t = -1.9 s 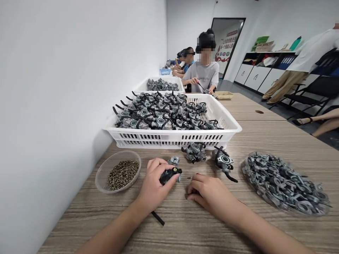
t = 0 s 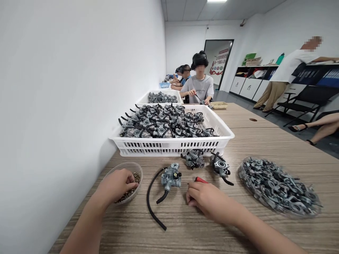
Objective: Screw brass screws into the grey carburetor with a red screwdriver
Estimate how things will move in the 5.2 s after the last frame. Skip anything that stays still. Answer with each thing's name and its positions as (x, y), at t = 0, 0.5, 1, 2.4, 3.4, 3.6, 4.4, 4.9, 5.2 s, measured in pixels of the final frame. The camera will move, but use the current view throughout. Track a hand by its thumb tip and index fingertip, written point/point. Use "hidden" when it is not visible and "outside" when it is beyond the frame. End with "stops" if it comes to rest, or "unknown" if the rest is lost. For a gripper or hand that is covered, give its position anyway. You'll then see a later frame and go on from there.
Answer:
grey carburetor with black hoses: (171, 177) (171, 177) (171, 177) (171, 177) (171, 177) (171, 177) (173, 177) (179, 188) (179, 187)
clear bowl of brass screws: (123, 183) (123, 183) (123, 183) (115, 186) (114, 178) stops
left hand: (137, 184)/(130, 188) (133, 171)/(132, 178) (136, 166)/(128, 179) (133, 172)/(131, 163) (156, 130)/(158, 120) (149, 127)/(150, 123) (176, 187)/(176, 164) (183, 200)/(183, 175) (186, 201)/(183, 176)
right hand: (190, 202)/(191, 204) (198, 187)/(197, 190) (201, 179)/(200, 181) (197, 187)/(197, 187) (197, 187)/(196, 188) (197, 187)/(196, 188) (194, 171)/(193, 175) (189, 178)/(189, 181) (189, 179)/(188, 183)

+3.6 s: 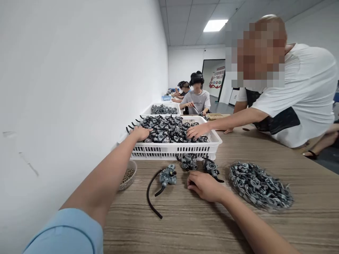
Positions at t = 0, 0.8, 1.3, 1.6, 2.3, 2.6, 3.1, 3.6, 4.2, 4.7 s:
grey carburetor with black hoses: (168, 176) (170, 176) (174, 185) stops
left hand: (151, 134)/(152, 131) (172, 185)/(173, 165) (178, 195)/(178, 175) (180, 196)/(179, 175) (181, 193)/(176, 175) (182, 193)/(176, 176) (181, 191)/(175, 176) (184, 193)/(178, 176) (183, 189)/(176, 174) (181, 190)/(176, 173)
right hand: (191, 186)/(190, 187) (187, 170)/(186, 174) (182, 175)/(183, 178) (182, 177)/(182, 179) (184, 177)/(182, 178) (183, 176)/(182, 177) (181, 177)/(180, 178) (183, 177)/(183, 178) (250, 177)/(251, 179) (241, 178)/(246, 179)

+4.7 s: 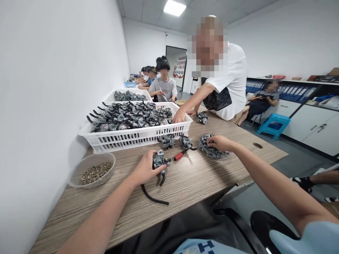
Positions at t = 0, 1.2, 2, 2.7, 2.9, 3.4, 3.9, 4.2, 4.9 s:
left hand: (165, 165)/(158, 153) (168, 163)/(162, 153) (162, 155)/(163, 148) (162, 156)/(161, 153) (161, 157)/(161, 153) (162, 159)/(162, 155) (165, 161)/(164, 156) (165, 161)/(167, 152) (163, 154)/(163, 154)
right hand: (206, 144)/(209, 145) (163, 144)/(165, 148) (166, 148)/(164, 149) (166, 152)/(165, 152) (165, 152)/(165, 152) (163, 153)/(166, 152) (165, 153)/(165, 153) (164, 154)/(165, 153) (203, 137)/(202, 137)

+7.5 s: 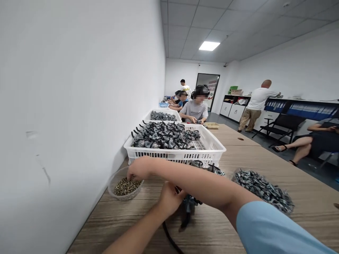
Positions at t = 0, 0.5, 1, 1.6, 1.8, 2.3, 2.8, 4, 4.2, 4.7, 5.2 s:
grey carburetor with black hoses: (189, 201) (187, 200) (185, 199) (187, 191) (187, 190) (187, 191) (186, 190) stops
small grey metal ring-shaped lever part: hidden hidden hidden hidden hidden (183, 178) (180, 175) (181, 170) stops
right hand: (135, 181)/(130, 182) (133, 189)/(132, 186) (135, 174)/(134, 178) (183, 176)/(181, 180) (185, 173)/(182, 178) (182, 174)/(182, 174) (184, 177)/(184, 178) (188, 167)/(189, 176) (188, 168)/(189, 177) (187, 170)/(187, 179) (183, 172)/(181, 173)

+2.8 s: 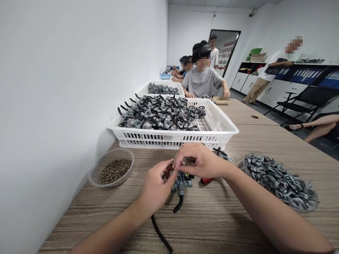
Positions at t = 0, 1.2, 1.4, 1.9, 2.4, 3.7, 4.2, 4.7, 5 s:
small grey metal ring-shaped lever part: (174, 164) (175, 160) (175, 161) (174, 160) (173, 158) (177, 163) (182, 175) (182, 179) (182, 179)
left hand: (177, 169)/(179, 164) (176, 158)/(176, 164) (177, 159)/(177, 166) (177, 159)/(176, 163) (174, 159)/(175, 162) (175, 159)/(176, 166) (184, 170)/(179, 178) stops
right hand: (178, 168)/(178, 171) (185, 157)/(185, 170) (185, 157)/(184, 171) (182, 161)/(182, 172) (178, 164)/(174, 164) (183, 171)/(174, 170) (189, 182)/(178, 172) (187, 186)/(178, 180) (186, 188)/(176, 183)

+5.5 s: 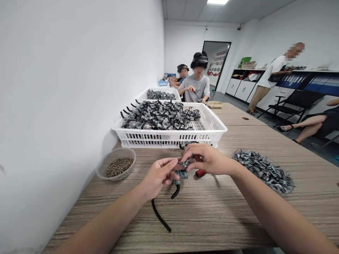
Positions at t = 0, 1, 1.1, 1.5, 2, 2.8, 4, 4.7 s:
grey carburetor with black hoses: (179, 174) (178, 175) (181, 176) (180, 179) (181, 184) stops
small grey metal ring-shaped lever part: (185, 165) (191, 161) (190, 164) (187, 167) (188, 171) stops
left hand: (181, 159)/(181, 163) (184, 182)/(179, 166) (184, 182)/(183, 169) (186, 184)/(186, 172) (189, 186)/(187, 178) (188, 186)/(186, 176) (188, 187)/(184, 180) (188, 189)/(186, 172)
right hand: (186, 170)/(182, 163) (190, 166)/(188, 159) (189, 168)/(187, 161) (189, 171)/(186, 164) (190, 176)/(189, 169) (191, 175)/(192, 170) (191, 174)/(192, 171) (192, 177)/(193, 172)

